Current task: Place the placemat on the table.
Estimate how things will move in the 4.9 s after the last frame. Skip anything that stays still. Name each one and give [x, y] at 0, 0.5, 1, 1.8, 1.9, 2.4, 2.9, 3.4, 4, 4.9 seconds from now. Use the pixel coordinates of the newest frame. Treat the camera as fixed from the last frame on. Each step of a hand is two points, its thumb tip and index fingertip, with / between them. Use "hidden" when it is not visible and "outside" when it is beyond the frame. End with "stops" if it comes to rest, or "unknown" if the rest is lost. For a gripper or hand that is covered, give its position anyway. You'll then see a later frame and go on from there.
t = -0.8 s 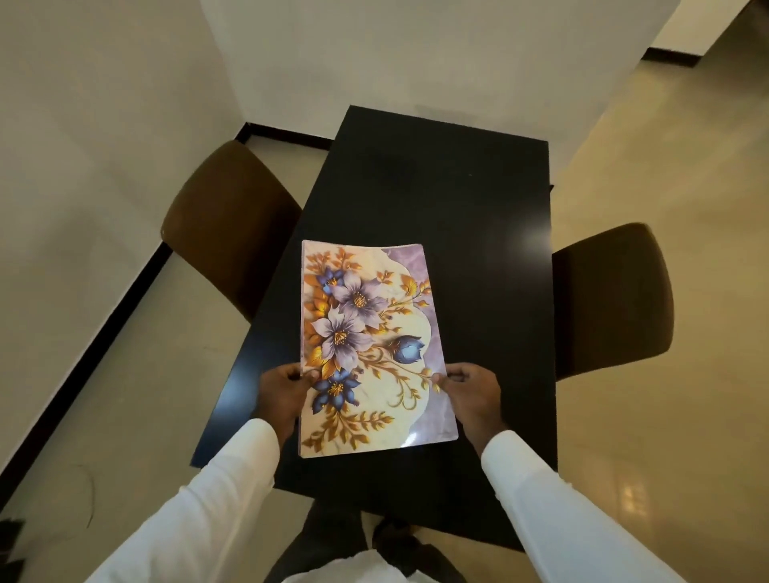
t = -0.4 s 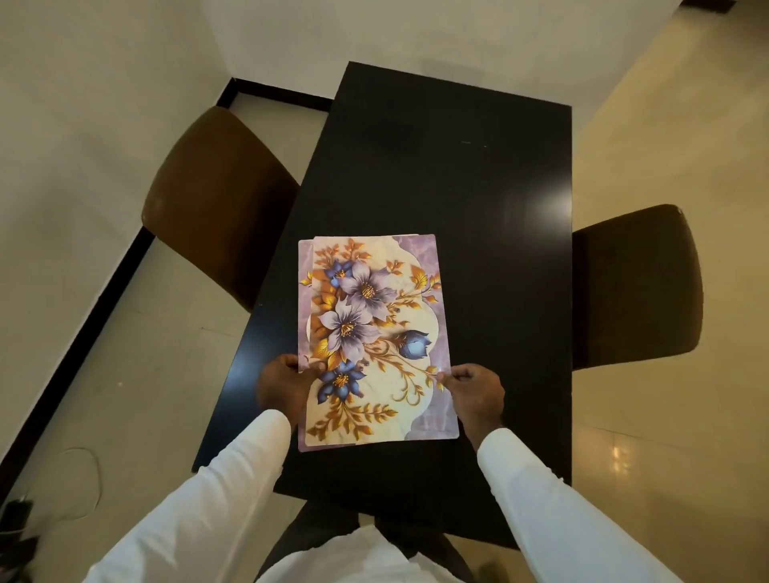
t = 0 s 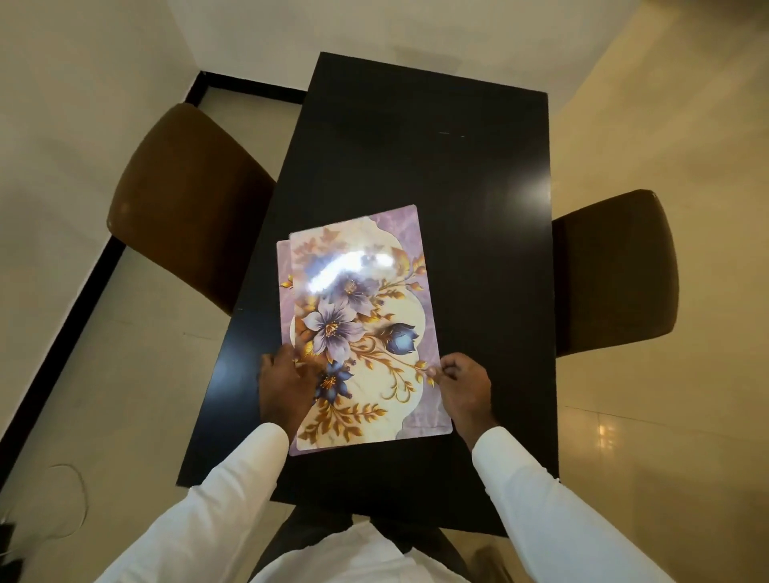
purple and cream floral placemat: [363, 327] [416, 318] [498, 246] [492, 255] stops
purple and cream floral placemat: [286, 327] [286, 327] [286, 327] [286, 327] [286, 327] [286, 327] [286, 327] [286, 327] [357, 334] [363, 331]
left hand: [308, 359]/[297, 363] [345, 336]/[344, 335] [433, 246]/[434, 244] [433, 252]/[428, 253] [433, 251]/[429, 252] [437, 251]/[429, 252] [413, 264]/[402, 261] [324, 392]/[301, 395] [321, 395]/[293, 400] [313, 389]/[300, 389]
right hand: [429, 372]/[434, 370] [478, 371]/[484, 371] [571, 295]/[573, 293] [551, 297]/[554, 297] [551, 297]/[555, 297] [552, 297]/[555, 298] [556, 307]/[561, 306] [436, 393]/[446, 379] [396, 390]/[421, 384] [381, 378]/[419, 383]

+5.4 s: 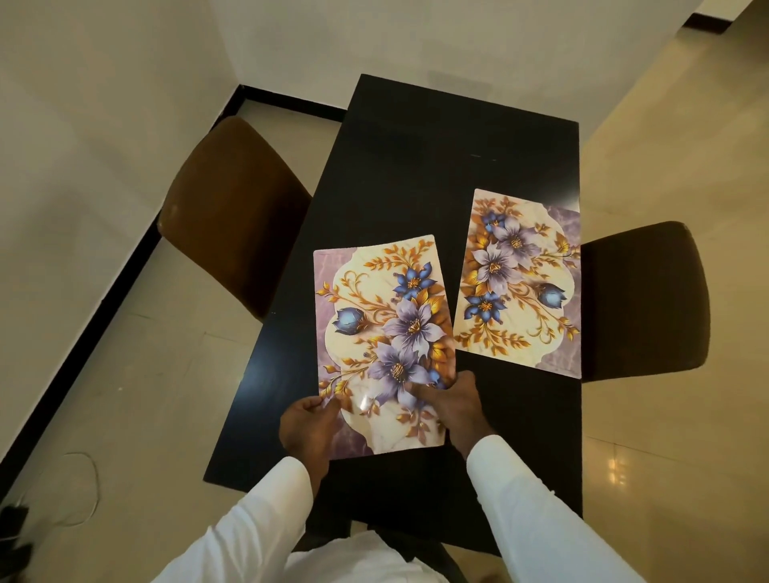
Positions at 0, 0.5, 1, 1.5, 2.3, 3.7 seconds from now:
purple and cream floral placemat: [382, 341] [382, 317] [367, 236] [362, 248] [359, 244] [358, 241]
left hand: [336, 395]/[327, 397] [311, 358]/[312, 360] [289, 246]/[289, 242] [292, 253]/[289, 254] [291, 252]/[287, 251] [301, 254]/[291, 250]
right hand: [404, 387]/[440, 379] [440, 361]/[434, 353] [403, 289]/[415, 279] [402, 291]/[413, 287] [402, 283]/[408, 279] [409, 284]/[432, 276]

